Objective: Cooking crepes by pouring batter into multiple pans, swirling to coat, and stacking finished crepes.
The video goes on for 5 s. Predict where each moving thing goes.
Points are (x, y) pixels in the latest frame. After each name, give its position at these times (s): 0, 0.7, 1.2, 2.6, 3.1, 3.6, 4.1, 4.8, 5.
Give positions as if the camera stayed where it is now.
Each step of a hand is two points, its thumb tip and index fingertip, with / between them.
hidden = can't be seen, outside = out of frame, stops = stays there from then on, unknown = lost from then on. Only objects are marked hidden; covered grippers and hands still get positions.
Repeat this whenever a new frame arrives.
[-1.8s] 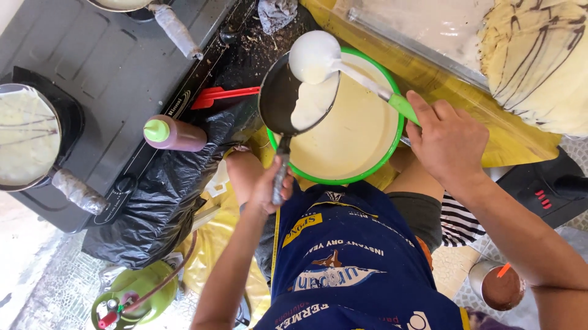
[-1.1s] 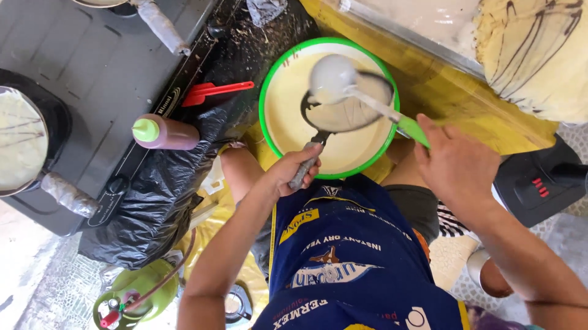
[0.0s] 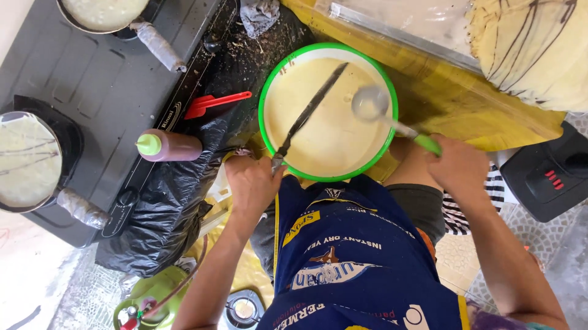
black frying pan with wrapped handle: (314, 103) (325, 119) (319, 112) (29, 159) (43, 173) stops
black frying pan with wrapped handle: (25, 161) (25, 161) (25, 161) (288, 75) outside outside (174, 99) (181, 201) (260, 153)
ladle with green handle: (397, 125) (368, 160) hidden (385, 165) stops
chocolate squeeze bottle with green cap: (171, 146) (171, 146) (171, 146) (171, 146) (171, 146) (171, 146) (192, 139) (227, 129) (325, 151)
left hand: (284, 163)/(264, 170) (287, 172)/(270, 185) (291, 178)/(293, 179) (88, 193)/(109, 188) unknown
right hand: (430, 154)/(437, 142) (383, 170)/(387, 169) (320, 200)/(316, 182) (381, 156)/(353, 151) (564, 69)/(581, 49) (579, 36)/outside (301, 184)/(279, 193) (225, 141)/(227, 105) (311, 171)/(312, 128)

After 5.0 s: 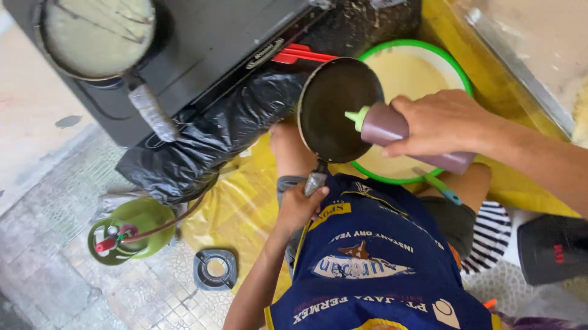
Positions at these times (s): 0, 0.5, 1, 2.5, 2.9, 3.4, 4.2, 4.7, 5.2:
black frying pan with wrapped handle: (340, 110) (413, 119) (321, 53) (385, 95) (394, 85) (383, 88) (423, 112) (441, 118) (451, 123)
ladle with green handle: (432, 181) (432, 181) (432, 181) (484, 140) (463, 120) (489, 83) (479, 116) (520, 122) (522, 109)
chocolate squeeze bottle with green cap: (413, 138) (477, 154) (435, 70) (245, 75) stops
left hand: (324, 190)/(318, 200) (372, 187)/(360, 196) (313, 167)/(307, 170) (334, 142)/(314, 140) (349, 126)/(337, 146) (333, 140)/(338, 160) (386, 138)/(369, 157) (377, 175)/(363, 184) (382, 178)/(370, 189)
right hand: (386, 151)/(401, 111) (451, 162)/(479, 139) (419, 89)/(451, 35) (519, 173)/(524, 156) (494, 164)/(498, 140) (515, 145)/(523, 116) (508, 168)/(522, 147) (531, 188)/(551, 165) (533, 175)/(558, 154)

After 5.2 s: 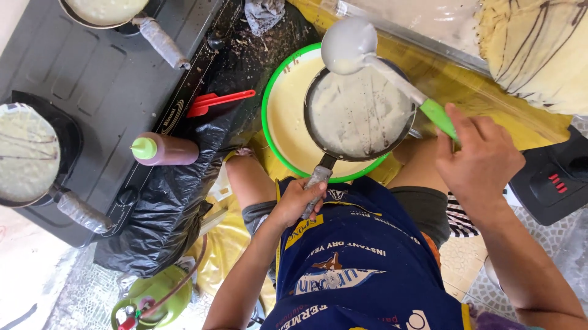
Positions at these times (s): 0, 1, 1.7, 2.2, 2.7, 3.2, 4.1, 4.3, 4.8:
black frying pan with wrapped handle: (359, 110) (331, 108) (318, 111) (223, 33) outside (138, 3) stops
black frying pan with wrapped handle: (106, 6) (106, 6) (106, 6) outside (377, 1) outside (215, 75) (73, 198) (90, 218)
ladle with green handle: (397, 81) (378, 157) (395, 169) stops
chocolate squeeze bottle with green cap: (166, 150) (166, 150) (166, 150) (166, 150) (166, 150) (166, 150) (166, 150) (166, 150) (187, 151)
left hand: (324, 184)/(321, 196) (287, 162)/(269, 174) (307, 175)/(298, 183) (236, 113)/(248, 128) (155, 42)/(175, 50) (260, 144)/(297, 161) (348, 178)/(333, 158) (239, 246)/(233, 239) (207, 267)/(211, 266)
right hand: (445, 129)/(452, 104) (396, 167)/(399, 169) (237, 80)/(238, 66) outside (445, 101)/(417, 98) (579, 72)/outside (344, 144)/(318, 169) (247, 170)/(252, 166) (201, 168)/(192, 129)

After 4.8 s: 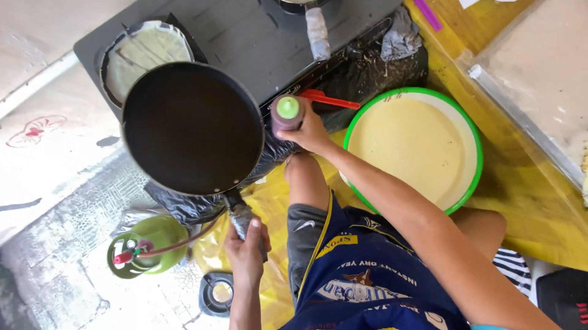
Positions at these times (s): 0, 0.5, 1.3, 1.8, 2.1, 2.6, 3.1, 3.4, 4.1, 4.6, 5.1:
black frying pan with wrapped handle: (193, 128) (405, 143) (422, 129) (122, 128) (330, 113) (394, 143) (402, 133) (401, 120) (417, 105) (441, 167) (453, 159)
ladle with green handle: (443, 223) (443, 223) (443, 223) (443, 223) (443, 223) (480, 185) (475, 180) (479, 154) (500, 168) (491, 172) (536, 182)
chocolate squeeze bottle with green cap: (288, 115) (467, 202) (515, 167) (277, 108) stops
left hand: (256, 223)/(257, 224) (365, 207)/(355, 220) (367, 195)/(359, 207) (203, 241)/(214, 245) (314, 225)/(310, 222) (354, 195)/(337, 206) (361, 169)/(350, 182) (362, 159)/(356, 175) (383, 186)/(381, 193) (400, 189)/(382, 204) (392, 214)/(381, 217)
right hand: (282, 136)/(294, 99) (435, 206)/(455, 177) (483, 170)/(522, 150) (272, 135)/(288, 93) (383, 196)/(387, 187) (493, 206)/(495, 204) (520, 230)/(521, 209) (511, 207)/(521, 182) (546, 236)/(555, 205) (517, 227)/(530, 210) (557, 251)/(576, 230)

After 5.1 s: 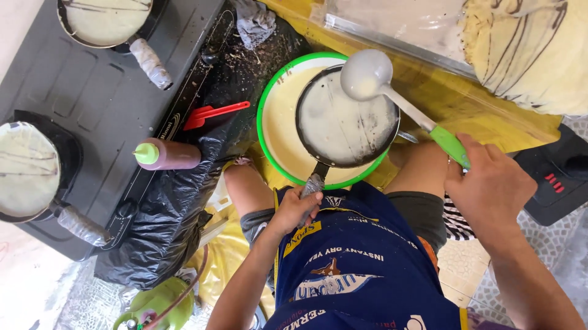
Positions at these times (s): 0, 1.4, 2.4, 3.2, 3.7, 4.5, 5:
black frying pan with wrapped handle: (24, 171) (24, 171) (11, 208) (262, 116) (566, 24) outside (107, 209)
black frying pan with wrapped handle: (347, 116) (348, 119) (263, 152) outside (32, 181) stops
ladle with green handle: (406, 108) (376, 168) (391, 182) stops
left hand: (320, 194)/(316, 201) (285, 179)/(273, 191) (226, 188)/(229, 188) (91, 214)/(115, 208) (198, 236)/(228, 238) (325, 185)/(329, 171) (231, 262)/(231, 259)
right hand: (459, 157)/(462, 131) (386, 175)/(388, 173) (72, 244)/(95, 245) (359, 182)/(326, 170) (517, 135)/(521, 126) (471, 98)/(446, 107) (242, 200)/(245, 179)

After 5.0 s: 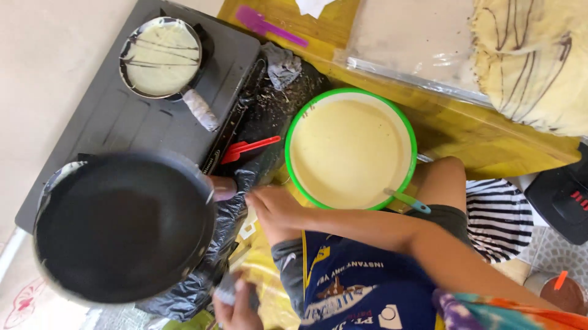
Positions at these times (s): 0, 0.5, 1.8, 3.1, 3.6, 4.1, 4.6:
black frying pan with wrapped handle: (124, 229) hidden (147, 180) (293, 142) (299, 133) (292, 133) (327, 118)
ladle with green handle: (401, 196) (401, 196) (401, 196) (393, 137) (347, 137) (333, 122) (349, 138)
chocolate squeeze bottle with green cap: (221, 188) (219, 156) (254, 134) (192, 178) stops
right hand: (249, 217)/(252, 197) (214, 181)/(224, 145) (266, 160)/(261, 125) (436, 147)/(448, 139) (402, 155)/(396, 134) (396, 147)/(388, 123) (412, 166)/(409, 141)

